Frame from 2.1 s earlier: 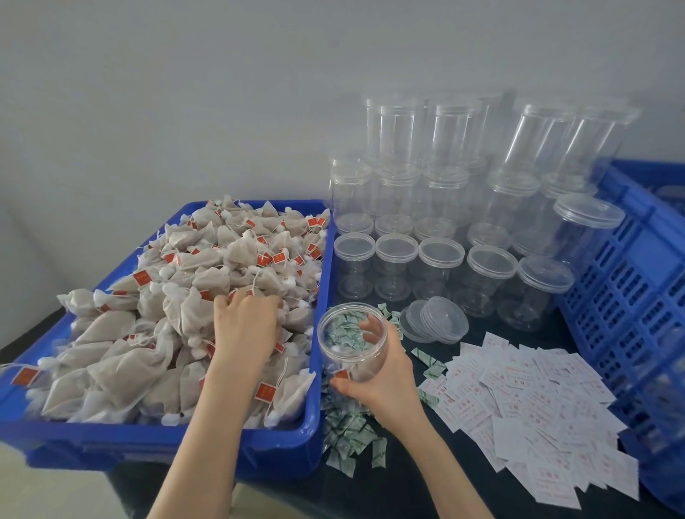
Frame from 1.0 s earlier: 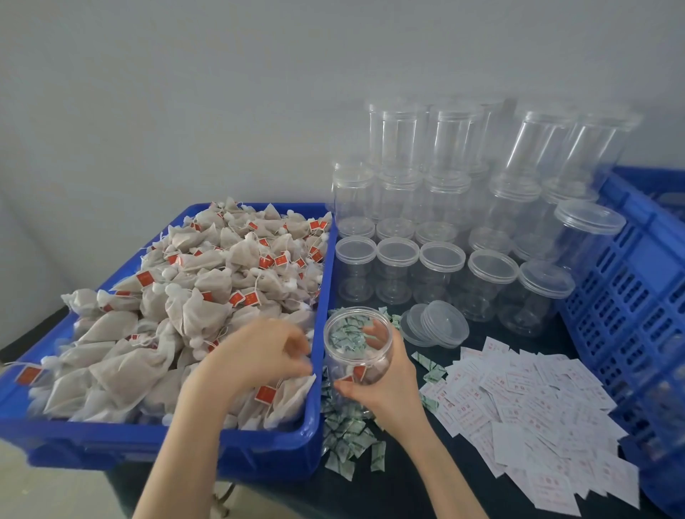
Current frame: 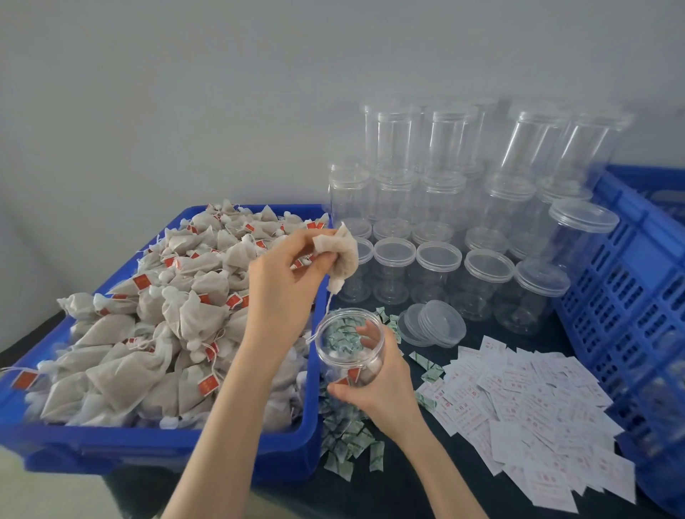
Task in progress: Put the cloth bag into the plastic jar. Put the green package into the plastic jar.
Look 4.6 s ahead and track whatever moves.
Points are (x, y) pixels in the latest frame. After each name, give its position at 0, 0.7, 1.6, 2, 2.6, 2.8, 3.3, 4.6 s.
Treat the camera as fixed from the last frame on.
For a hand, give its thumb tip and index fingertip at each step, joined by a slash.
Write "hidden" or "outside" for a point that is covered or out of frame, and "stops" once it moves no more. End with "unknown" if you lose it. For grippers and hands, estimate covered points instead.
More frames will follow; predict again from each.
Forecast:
clear plastic jar: (350, 350) (351, 347) (353, 350) (368, 353) (411, 358) (430, 361) (447, 367) (470, 375)
white cloth tea bag: (339, 255) (348, 360) hidden hidden hidden hidden hidden hidden
white cloth tea bag: hidden hidden (351, 308) (378, 349) (411, 362) (431, 366) (448, 371) (474, 378)
left hand: (330, 249)/(344, 233) (312, 309)/(324, 305) (364, 310)/(366, 297) (359, 344)/(380, 356) (390, 307)/(405, 308) (379, 319)/(390, 302) (367, 357)/(373, 356) (466, 343)/(472, 344)
right hand: (326, 393)/(357, 325) (330, 389)/(356, 325) (327, 389)/(355, 323) (335, 392)/(368, 321) (379, 395)/(411, 333) (401, 395)/(434, 338) (421, 400)/(452, 344) (433, 401)/(471, 343)

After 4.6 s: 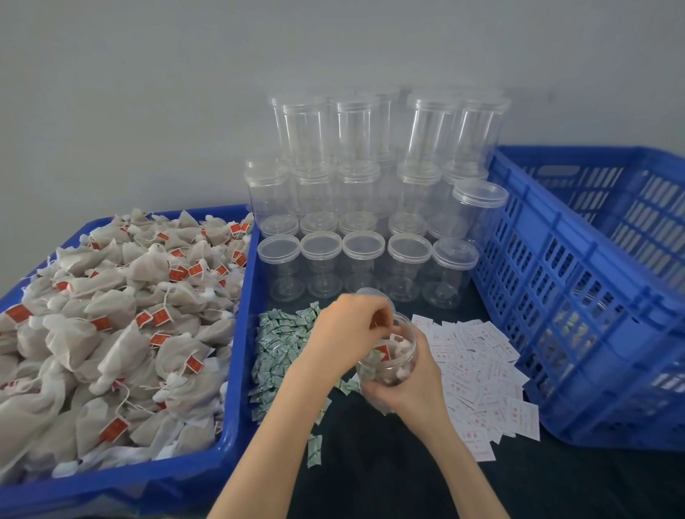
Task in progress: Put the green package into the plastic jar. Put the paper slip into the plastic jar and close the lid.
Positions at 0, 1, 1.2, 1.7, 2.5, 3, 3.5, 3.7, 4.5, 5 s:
clear plastic jar: (390, 355) (444, 347) (445, 346) (441, 346) (438, 345) (440, 345) (431, 344) (428, 344) (432, 314) (436, 282)
white cloth tea bag: (394, 357) (447, 356) (448, 356) (445, 354) (442, 354) (444, 354) hidden hidden hidden hidden
small green packet: (380, 333) (433, 350) (435, 350) (431, 350) (428, 349) (430, 349) hidden hidden hidden hidden
white paper slip: hidden hidden hidden hidden (394, 340) (395, 342) (431, 323) (425, 331) (424, 318) (437, 282)
left hand: (385, 325)/(389, 325) (389, 345)/(390, 344) (388, 345)/(389, 343) (388, 341)/(392, 339) (386, 324)/(390, 324) (392, 347)/(399, 327) (432, 301)/(439, 296) (417, 313)/(428, 303) (439, 344)/(419, 268) (437, 314)/(448, 245)
right hand: (359, 387)/(388, 324) (413, 378)/(449, 325) (414, 378)/(447, 324) (411, 378)/(446, 322) (408, 377)/(444, 322) (409, 377)/(446, 321) (401, 377)/(430, 322) (396, 377)/(426, 315) (401, 354)/(435, 293) (403, 289)/(433, 230)

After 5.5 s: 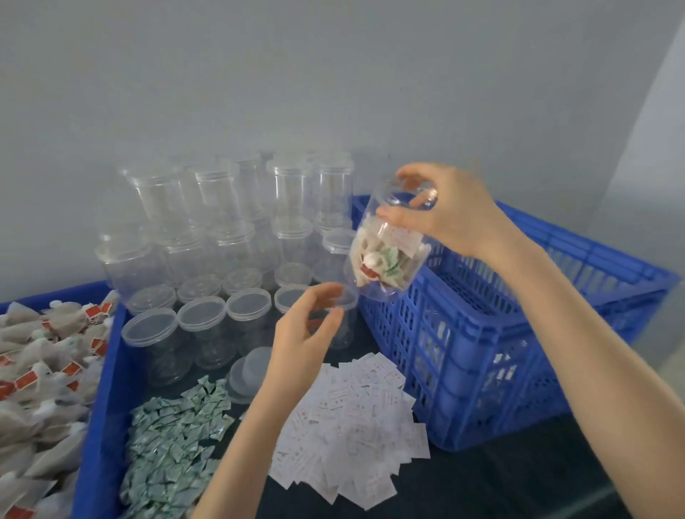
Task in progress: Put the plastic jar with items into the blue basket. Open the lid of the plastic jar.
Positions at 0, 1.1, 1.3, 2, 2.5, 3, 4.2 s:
clear plastic jar: (390, 241) (505, 287) (499, 296) (476, 317) (480, 319) (477, 315) hidden
left hand: (338, 307)/(346, 288) (401, 304)/(422, 301) (399, 306)/(417, 302) (388, 305)/(407, 302) (369, 307)/(386, 303) (333, 318)/(349, 317) (254, 341)/(270, 337)
right hand: (373, 211)/(391, 177) (479, 265)/(510, 245) (472, 272)/(501, 260) (466, 333)/(447, 303) (464, 334)/(439, 298) (450, 325)/(440, 295) (320, 263)/(377, 247)

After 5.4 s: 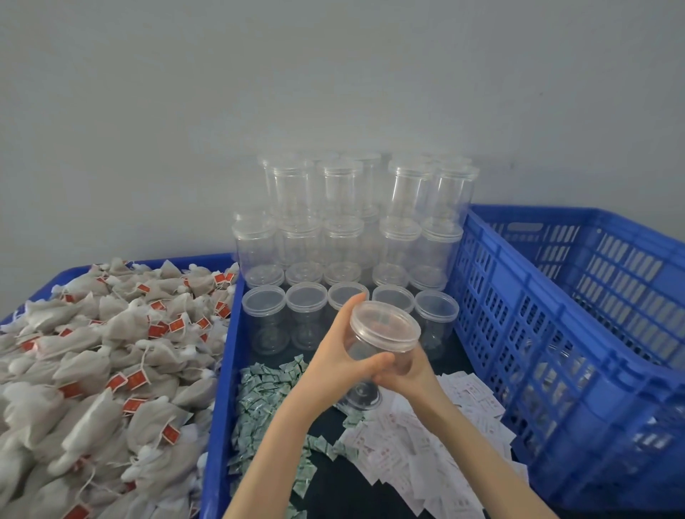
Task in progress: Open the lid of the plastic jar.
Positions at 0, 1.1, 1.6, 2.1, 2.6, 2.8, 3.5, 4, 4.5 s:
clear plastic jar: (375, 358) (366, 358) (356, 356) (353, 359) (358, 358) (358, 360) (355, 353) (358, 349) (353, 360)
clear round jar lid: (384, 325) (363, 332) (354, 328) (352, 332) (359, 327) (359, 330) (353, 325) (355, 325) (345, 327)
left hand: (400, 361)/(371, 296) (394, 346)/(364, 312) (380, 345)/(343, 302) (375, 346)/(333, 284) (355, 345)/(323, 289) (365, 348)/(331, 288) (376, 339)/(331, 293) (389, 338)/(330, 283) (378, 331)/(337, 297)
right hand: (355, 378)/(374, 325) (354, 368)/(355, 347) (334, 380)/(351, 334) (322, 381)/(358, 328) (331, 370)/(370, 322) (332, 376)/(365, 325) (324, 370)/(364, 323) (331, 368)/(372, 320) (324, 374)/(361, 324)

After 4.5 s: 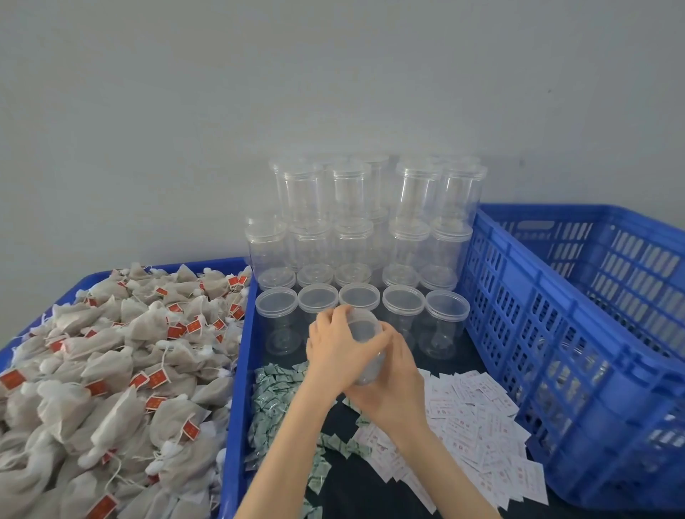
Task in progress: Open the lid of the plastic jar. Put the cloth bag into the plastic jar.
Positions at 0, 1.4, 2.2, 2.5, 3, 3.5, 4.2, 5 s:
clear plastic jar: (365, 358) (443, 371) (436, 381) (394, 368) (302, 378) (280, 392) (268, 396) (271, 387)
clear round jar lid: (356, 326) (365, 339) (376, 357) stops
white cloth tea bag: hidden hidden hidden hidden hidden hidden (182, 325) (269, 366)
left hand: (390, 329)/(348, 297) (389, 342)/(344, 321) (391, 369)/(356, 334) (351, 329)/(332, 300) (239, 358)/(237, 340) (214, 389)/(220, 368) (167, 316)/(176, 304) (273, 352)/(268, 353)
right hand: (337, 373)/(372, 323) (410, 370)/(462, 340) (405, 383)/(450, 354) (363, 383)/(405, 340) (275, 410)/(309, 346) (253, 426)/(287, 357) (241, 436)/(275, 361) (239, 426)/(272, 354)

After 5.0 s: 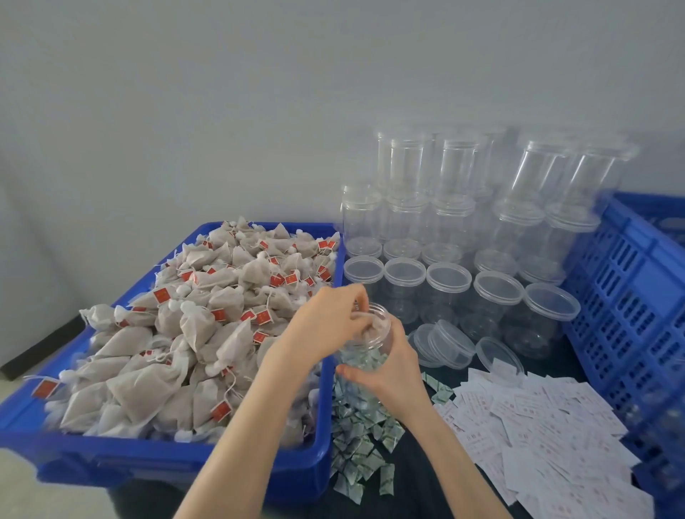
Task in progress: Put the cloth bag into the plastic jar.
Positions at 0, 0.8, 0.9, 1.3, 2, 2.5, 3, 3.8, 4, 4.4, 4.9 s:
white cloth tea bag: (365, 324) (361, 365) (361, 364) (361, 366) hidden hidden hidden hidden hidden hidden hidden
white cloth tea bag: (233, 347) (227, 297) (247, 292) (355, 263) (366, 359) (363, 363) (359, 363) hidden hidden hidden hidden
white cloth tea bag: hidden hidden hidden hidden hidden (286, 349) (318, 266) (369, 346) (368, 346) (363, 351) (361, 353)
left hand: (371, 312)/(365, 312) (230, 327)/(239, 318) (239, 308)/(251, 298) (347, 255)/(356, 241) (277, 350)/(285, 340) (281, 349)/(292, 342) (306, 259)/(312, 239) (346, 303)/(354, 300) (288, 314)/(300, 296) (284, 307)/(290, 295) (276, 275)/(278, 268)
right hand: (334, 372)/(365, 315) (335, 375)/(366, 321) (334, 374)/(366, 320) (333, 375)/(365, 316) (341, 371)/(372, 320) (339, 377)/(370, 323) (334, 379)/(366, 321) (342, 375)/(374, 320) (344, 376)/(376, 322) (338, 382)/(369, 324) (335, 386)/(369, 324)

